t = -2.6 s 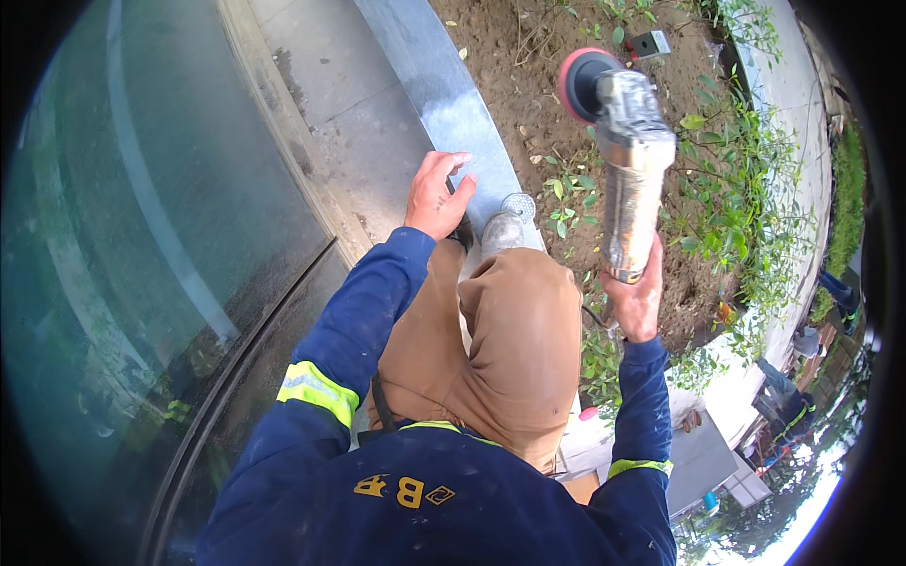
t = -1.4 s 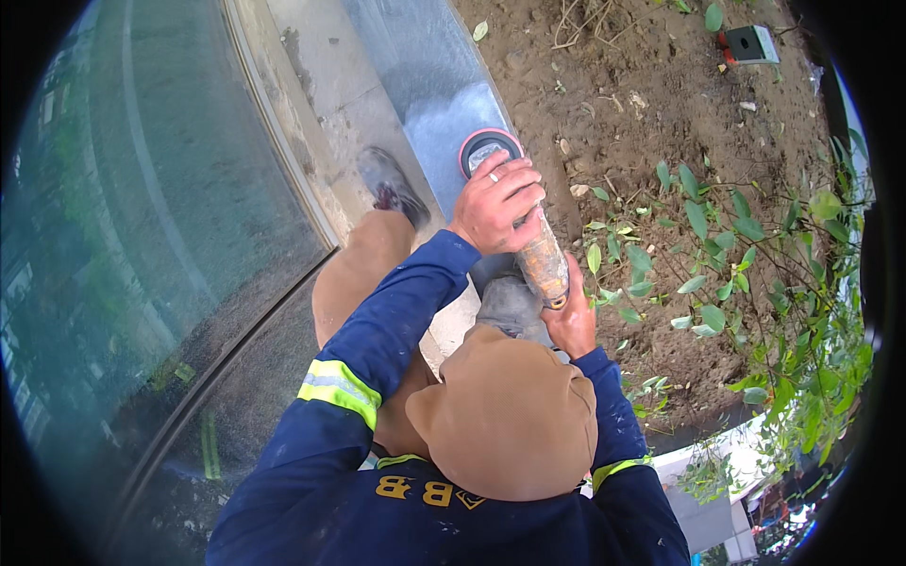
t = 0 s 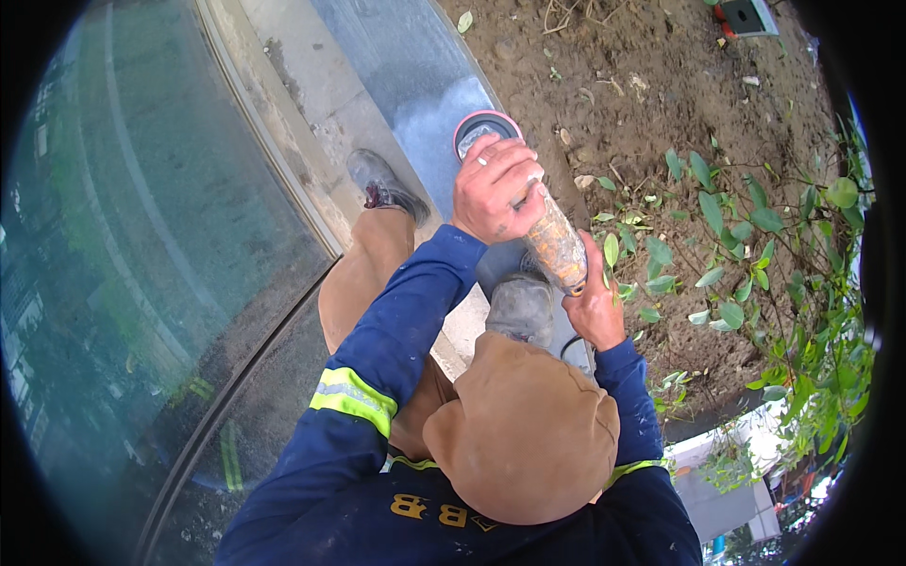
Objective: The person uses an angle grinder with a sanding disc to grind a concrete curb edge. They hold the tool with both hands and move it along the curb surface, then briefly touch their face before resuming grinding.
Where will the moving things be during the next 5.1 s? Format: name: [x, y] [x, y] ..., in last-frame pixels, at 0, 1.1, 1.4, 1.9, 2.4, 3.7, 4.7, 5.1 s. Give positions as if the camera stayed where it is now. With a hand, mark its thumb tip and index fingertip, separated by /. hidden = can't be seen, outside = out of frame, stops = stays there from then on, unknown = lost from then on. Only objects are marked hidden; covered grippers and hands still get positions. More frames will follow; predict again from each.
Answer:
angle grinder with red-rimmed sanding disc: [534, 209] [512, 199] [526, 196] [524, 188] [526, 185] [522, 214] [511, 166] [520, 221]
left hand: [531, 185]/[535, 173] [510, 167]/[514, 156] [521, 167]/[525, 155] [522, 158]/[525, 147] [523, 156]/[527, 144] [517, 188]/[521, 176] [504, 131]/[510, 119] [509, 197]/[513, 185]
right hand: [568, 287]/[583, 232] [560, 279]/[568, 221] [567, 278]/[576, 219] [565, 272]/[576, 213] [569, 270]/[578, 210] [570, 291]/[574, 234] [562, 252]/[562, 192] [566, 295]/[568, 237]

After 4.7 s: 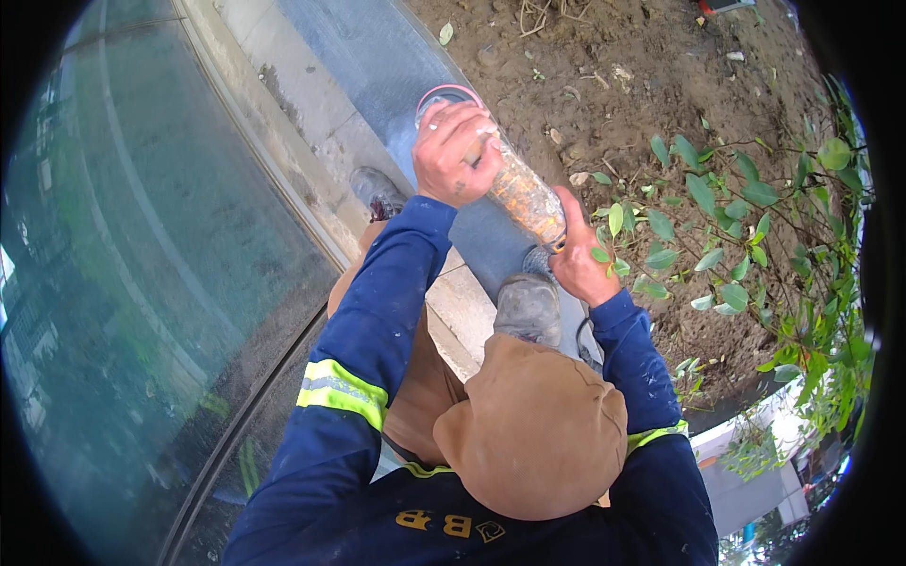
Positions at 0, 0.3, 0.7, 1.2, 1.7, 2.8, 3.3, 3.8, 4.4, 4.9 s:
angle grinder with red-rimmed sanding disc: [501, 170] [515, 223] [550, 254] [556, 256] [551, 240] [546, 249] [544, 253] [537, 211] [474, 186] [448, 165]
left hand: [488, 137]/[493, 125] [501, 201]/[504, 189] [549, 237]/[553, 224] [559, 242]/[561, 231] [553, 224]/[555, 212] [550, 235]/[551, 224] [546, 241]/[548, 230] [541, 192]/[542, 180] [461, 150]/[459, 144] [435, 125]/[435, 118]
right hand: [561, 250]/[555, 191] [570, 292]/[566, 235] [594, 324]/[602, 273] [597, 323]/[608, 274] [595, 313]/[606, 265] [594, 321]/[603, 268] [591, 322]/[598, 269] [590, 286]/[596, 235] [529, 262]/[533, 196] [525, 240]/[513, 171]

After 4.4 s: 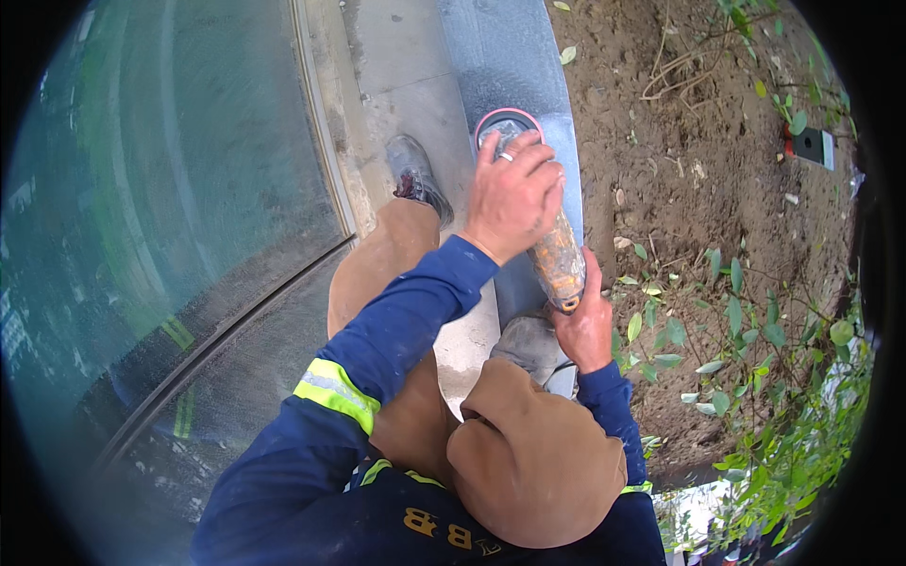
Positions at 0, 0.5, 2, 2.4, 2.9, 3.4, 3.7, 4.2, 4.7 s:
angle grinder with red-rimmed sanding disc: [542, 215] [526, 184] [530, 193] [547, 167] [542, 193] [523, 170] [564, 197] [547, 175] [558, 160]
left hand: [552, 179]/[554, 173] [540, 143]/[543, 136] [542, 150]/[546, 144] [559, 121]/[561, 115] [557, 152]/[559, 147] [533, 125]/[537, 119] [584, 164]/[584, 156] [565, 132]/[567, 126] [576, 116]/[576, 111]
right hand: [553, 303]/[586, 246] [562, 283]/[582, 217] [562, 288]/[583, 225] [573, 266]/[596, 203] [568, 291]/[591, 229] [559, 268]/[578, 202] [577, 296]/[606, 238] [570, 276]/[596, 215] [578, 261]/[606, 200]

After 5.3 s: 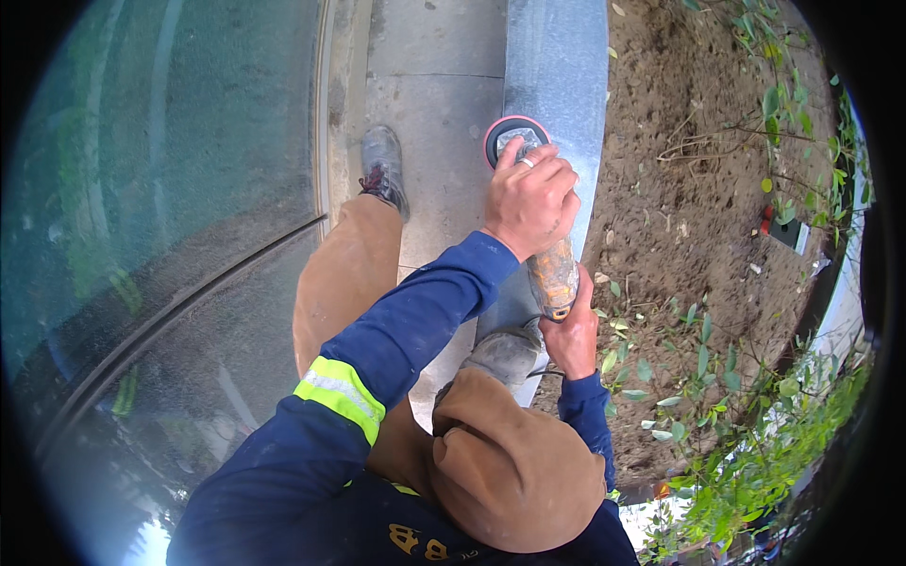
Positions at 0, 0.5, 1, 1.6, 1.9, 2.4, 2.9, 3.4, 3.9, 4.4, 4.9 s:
angle grinder with red-rimmed sanding disc: [542, 222] [540, 199] [564, 187] [561, 185] [550, 200] [540, 203] [503, 203] [514, 203] [521, 202] [499, 212] [514, 196]
left hand: [568, 185]/[571, 182] [564, 161]/[565, 155] [597, 160]/[591, 151] [595, 154]/[588, 147] [579, 170]/[576, 160] [560, 187]/[543, 143] [518, 179]/[498, 141] [528, 183]/[514, 140] [535, 185]/[522, 142] [514, 190]/[499, 148] [529, 171]/[510, 129]
right hand: [550, 315]/[580, 260] [548, 295]/[580, 238] [565, 287]/[599, 233] [566, 286]/[599, 230] [557, 295]/[589, 241] [549, 301]/[580, 247] [524, 295]/[546, 239] [521, 301]/[550, 246] [522, 297]/[552, 246] [512, 306]/[541, 252] [527, 291]/[552, 234]

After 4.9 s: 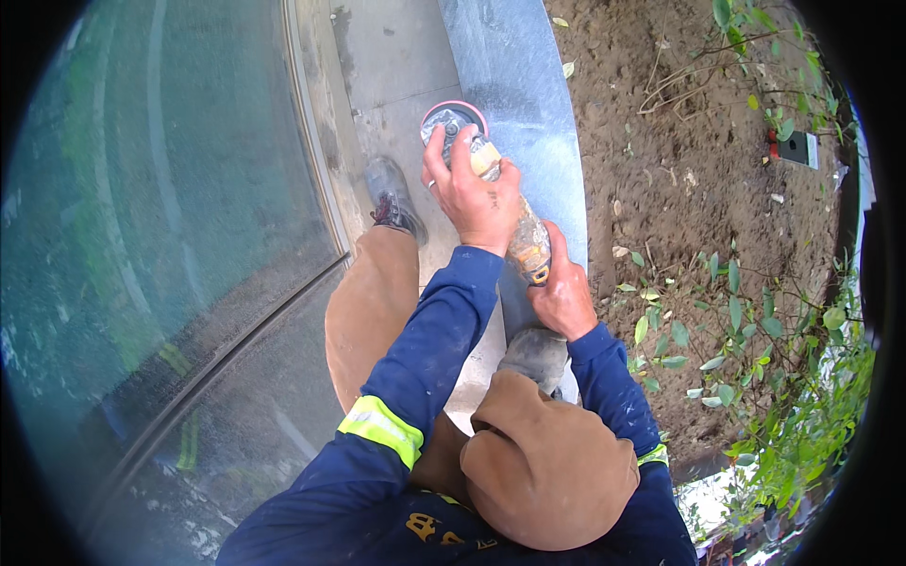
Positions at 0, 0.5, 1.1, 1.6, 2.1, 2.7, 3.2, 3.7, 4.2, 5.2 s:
angle grinder with red-rimmed sanding disc: [500, 192] [547, 183] [552, 187] [576, 195] [584, 213] [578, 211] [561, 212] [573, 241] [587, 218] [572, 222]
left hand: [505, 165]/[473, 131] [561, 159]/[540, 119] [569, 147]/[553, 128] [595, 150]/[592, 142] [604, 170]/[606, 164] [599, 168]/[601, 162] [579, 166]/[580, 160] [593, 199]/[594, 191] [607, 178]/[609, 171] [591, 172]/[591, 170]
right hand: [541, 282]/[550, 220] [567, 281]/[588, 221] [574, 285]/[596, 226] [585, 289]/[610, 236] [586, 303]/[615, 252] [584, 302]/[612, 250] [571, 304]/[595, 250] [577, 324]/[605, 275] [584, 308]/[615, 257] [570, 311]/[598, 256]

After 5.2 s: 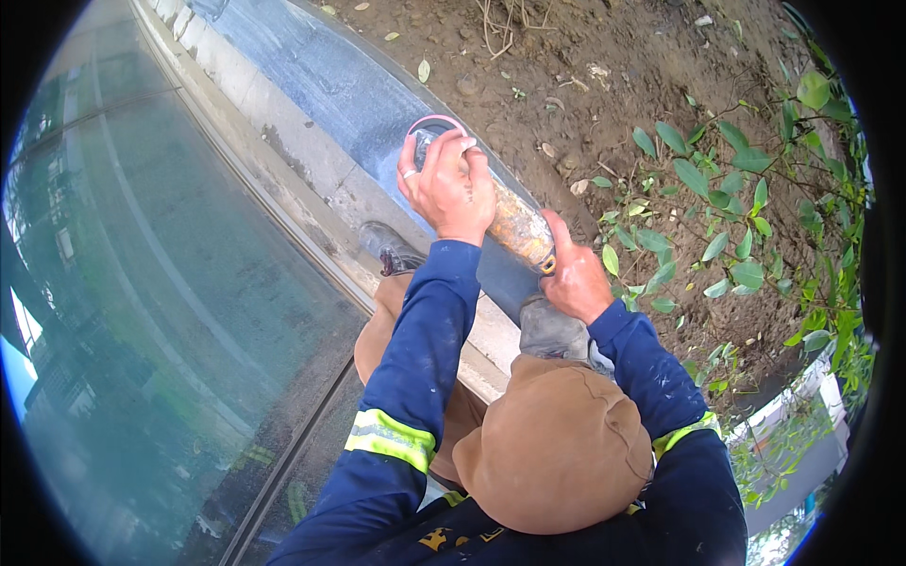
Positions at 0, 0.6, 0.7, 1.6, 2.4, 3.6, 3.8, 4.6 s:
angle grinder with red-rimmed sanding disc: [491, 198] [490, 195] [482, 187] [473, 200] [481, 185] [484, 185] [473, 201] [486, 199]
left hand: [470, 147]/[470, 145] [468, 144]/[469, 139] [462, 137]/[463, 133] [452, 148]/[452, 141] [459, 135]/[457, 131] [461, 132]/[461, 129] [451, 151]/[451, 147] [464, 148]/[464, 143]

